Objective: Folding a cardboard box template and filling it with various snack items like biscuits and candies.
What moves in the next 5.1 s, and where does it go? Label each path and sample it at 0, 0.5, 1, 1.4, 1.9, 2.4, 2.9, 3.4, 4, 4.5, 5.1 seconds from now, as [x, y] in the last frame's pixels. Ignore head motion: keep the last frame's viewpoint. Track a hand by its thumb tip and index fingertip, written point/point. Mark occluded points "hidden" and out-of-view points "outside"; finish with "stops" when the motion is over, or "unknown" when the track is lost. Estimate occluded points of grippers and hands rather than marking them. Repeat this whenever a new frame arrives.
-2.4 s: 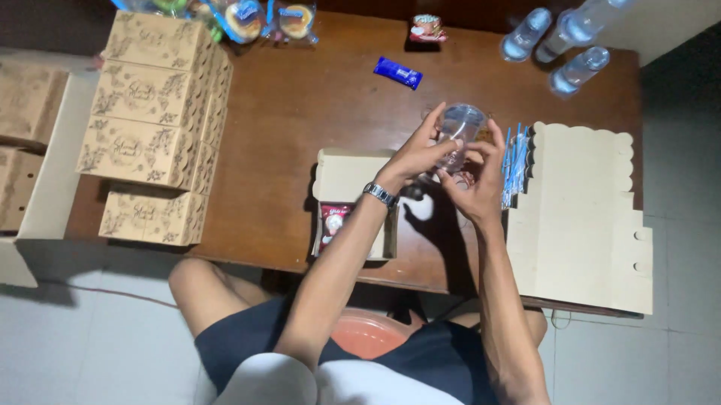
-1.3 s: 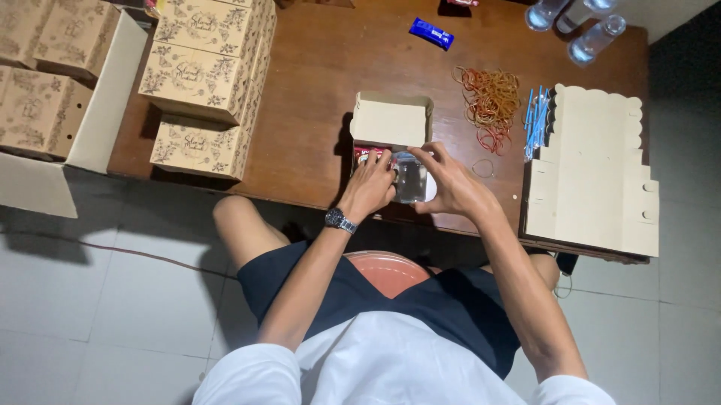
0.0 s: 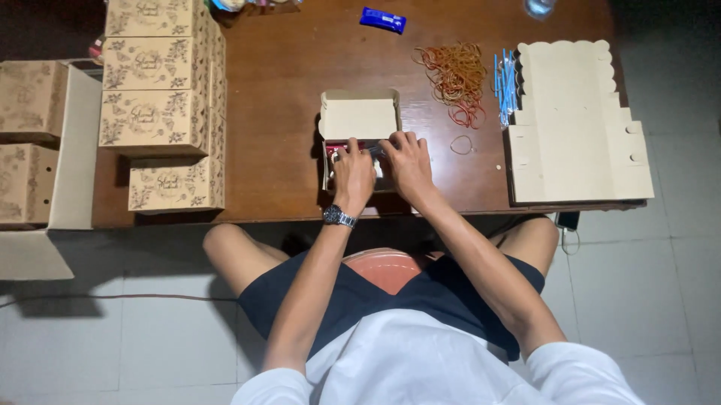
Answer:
printed cardboard snack box: [360, 152] [365, 148] [372, 152] [373, 163] [373, 163] [373, 167] [373, 161] [363, 150] [364, 150] [367, 148] [370, 149]
blue wrapped straw: hidden hidden hidden hidden hidden hidden hidden hidden [512, 82] [371, 153] [359, 169]
left hand: [365, 168]/[363, 161] [329, 133]/[314, 125] [327, 155]/[329, 134] [315, 157]/[326, 144] [339, 177]/[322, 156] [339, 175]/[322, 165] [334, 168]/[317, 157] [336, 175]/[326, 150] [324, 171]/[325, 157] [322, 151]/[316, 137] [320, 136]/[326, 119]
right hand: [383, 157]/[382, 148] [393, 122]/[400, 116] [408, 135]/[401, 117] [419, 153]/[401, 133] [404, 166]/[415, 151] [405, 174]/[409, 172] [428, 151]/[419, 154] [489, 111]/[492, 105] [524, 109]/[518, 99] [389, 162]/[386, 154] [401, 144]/[396, 149]

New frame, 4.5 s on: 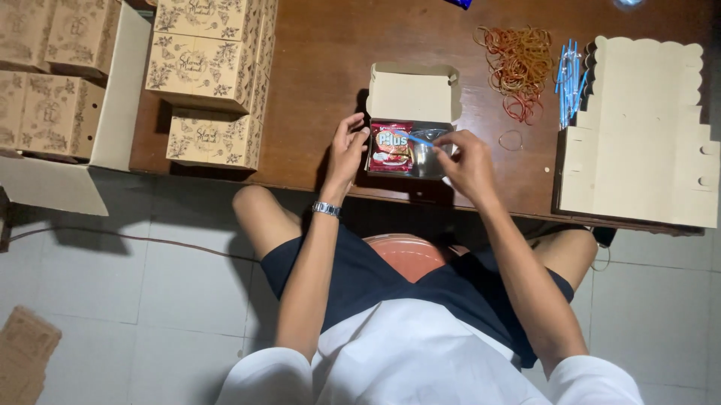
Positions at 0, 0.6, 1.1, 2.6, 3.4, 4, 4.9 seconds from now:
printed cardboard snack box: [411, 133] [413, 134] [414, 146] stops
blue wrapped straw: [418, 139] [403, 154] hidden hidden hidden hidden hidden
left hand: [367, 130]/[363, 115] [369, 114]/[378, 97] [377, 129]/[375, 119] [378, 148]/[369, 121] [380, 149]/[365, 144] [375, 154]/[363, 146] [389, 152]/[379, 121]
right hand: [435, 151]/[433, 143] [453, 134]/[446, 139] [466, 130]/[462, 137] [441, 146]/[455, 132] [447, 152]/[451, 154] [445, 156]/[450, 157] [468, 145]/[454, 134]

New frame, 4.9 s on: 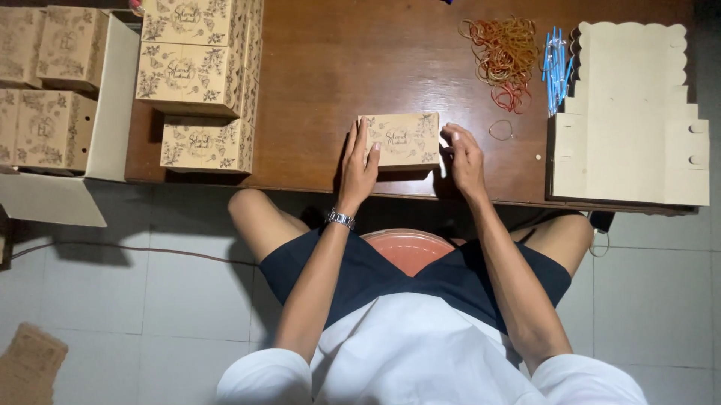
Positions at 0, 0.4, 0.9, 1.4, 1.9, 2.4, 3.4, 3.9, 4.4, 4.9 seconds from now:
rubber band: [501, 130] [478, 141] [445, 155] [424, 182] [429, 157] [425, 158] [426, 151] [417, 151] [410, 149] [409, 151]
left hand: [378, 146]/[366, 117] [378, 132]/[372, 112] [448, 158]/[451, 153] [401, 181]/[395, 163] [426, 139]/[437, 112] [416, 172]/[439, 113] [420, 166]/[432, 122] [466, 140]/[431, 121] [476, 98]/[434, 107] [445, 92]/[415, 100]
right hand: [456, 135]/[442, 125] [495, 133]/[501, 132] [450, 153]/[448, 154] [450, 194]/[447, 194] [436, 143]/[447, 149] [411, 153]/[429, 158] [411, 143]/[425, 150] [420, 155]/[435, 135] [421, 155]/[437, 142] [427, 148]/[446, 127]

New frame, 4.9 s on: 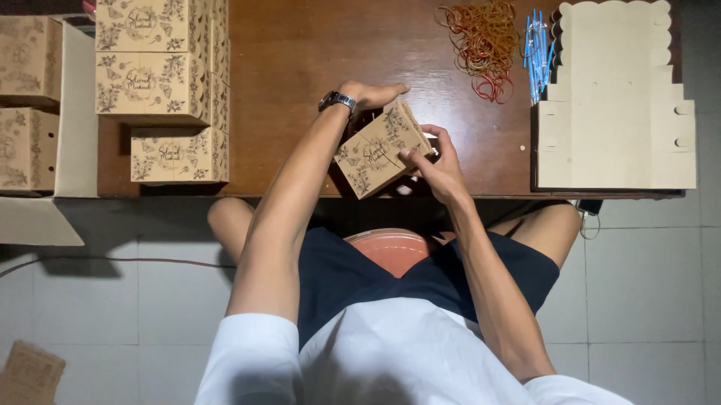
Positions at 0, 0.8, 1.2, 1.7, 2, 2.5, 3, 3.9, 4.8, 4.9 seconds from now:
printed cardboard snack box: [382, 150] [378, 152] [373, 147] [370, 153] [345, 159] [159, 154] [144, 147] stops
rubber band: [385, 153] [377, 157] [363, 152] [363, 152] [363, 152] [363, 152] [363, 152] hidden hidden hidden
left hand: [416, 92]/[389, 100] [434, 87]/[406, 98] [379, 66]/[360, 91] [340, 160]/[318, 137] [311, 162]/[297, 142] [106, 158]/[100, 144] [90, 142]/[90, 130] [75, 143]/[91, 140] [526, 194]/[533, 174] [536, 188]/[543, 167]
right hand: [401, 151]/[421, 127] [398, 153]/[403, 138] [401, 147]/[406, 141] [403, 143]/[403, 128] [370, 163]/[373, 144] [199, 172]/[202, 132] [165, 180]/[177, 133] [217, 161]/[226, 137] [541, 157]/[558, 147] [557, 157]/[574, 145]

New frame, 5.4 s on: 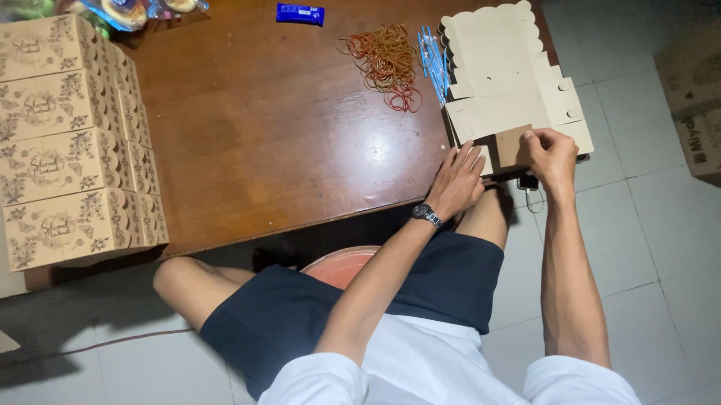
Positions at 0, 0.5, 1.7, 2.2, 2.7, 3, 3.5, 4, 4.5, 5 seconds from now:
flat cardboard box template: [504, 81] [540, 52] [292, 135] [293, 131] [293, 130] [292, 128] [290, 122] [293, 115] [292, 112] [285, 113]
left hand: [480, 179]/[483, 158] [477, 187]/[476, 166] [305, 199]/[308, 201] [326, 215]/[324, 204] [312, 207]/[301, 183] [302, 209]/[289, 184] [266, 193]/[274, 182] [262, 173]/[249, 161] [289, 176]/[290, 169] [314, 171]/[287, 167]
right hand: [527, 132]/[526, 131] [607, 79]/[597, 83] [336, 202]/[319, 190] [337, 200]/[324, 187] [346, 194]/[334, 180] [362, 188]/[346, 172] [369, 167]/[359, 161] [363, 146]/[373, 122] [358, 157]/[351, 145] [321, 166]/[345, 143]

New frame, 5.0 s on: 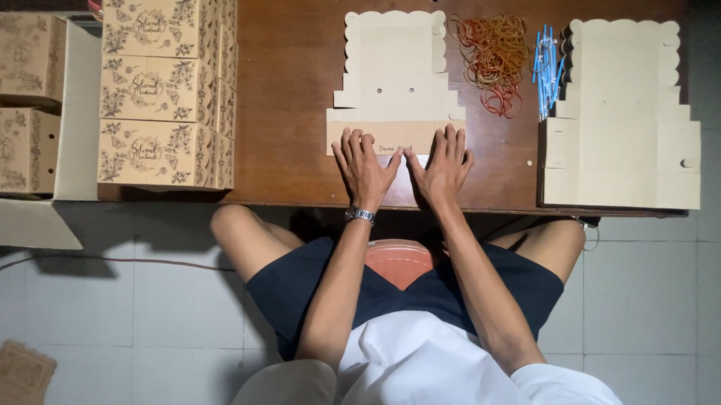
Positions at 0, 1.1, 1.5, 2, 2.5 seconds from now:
flat cardboard box template: [395, 89] [397, 91] [396, 91] [396, 91] [400, 109]
left hand: [397, 155]/[373, 144] [360, 164]/[352, 144] [354, 158]/[352, 128] [361, 155]/[364, 127] [345, 161]/[354, 147]
right hand: [406, 151]/[438, 133] [439, 160]/[441, 144] [441, 154]/[440, 130] [436, 160]/[436, 128] [453, 152]/[449, 144]

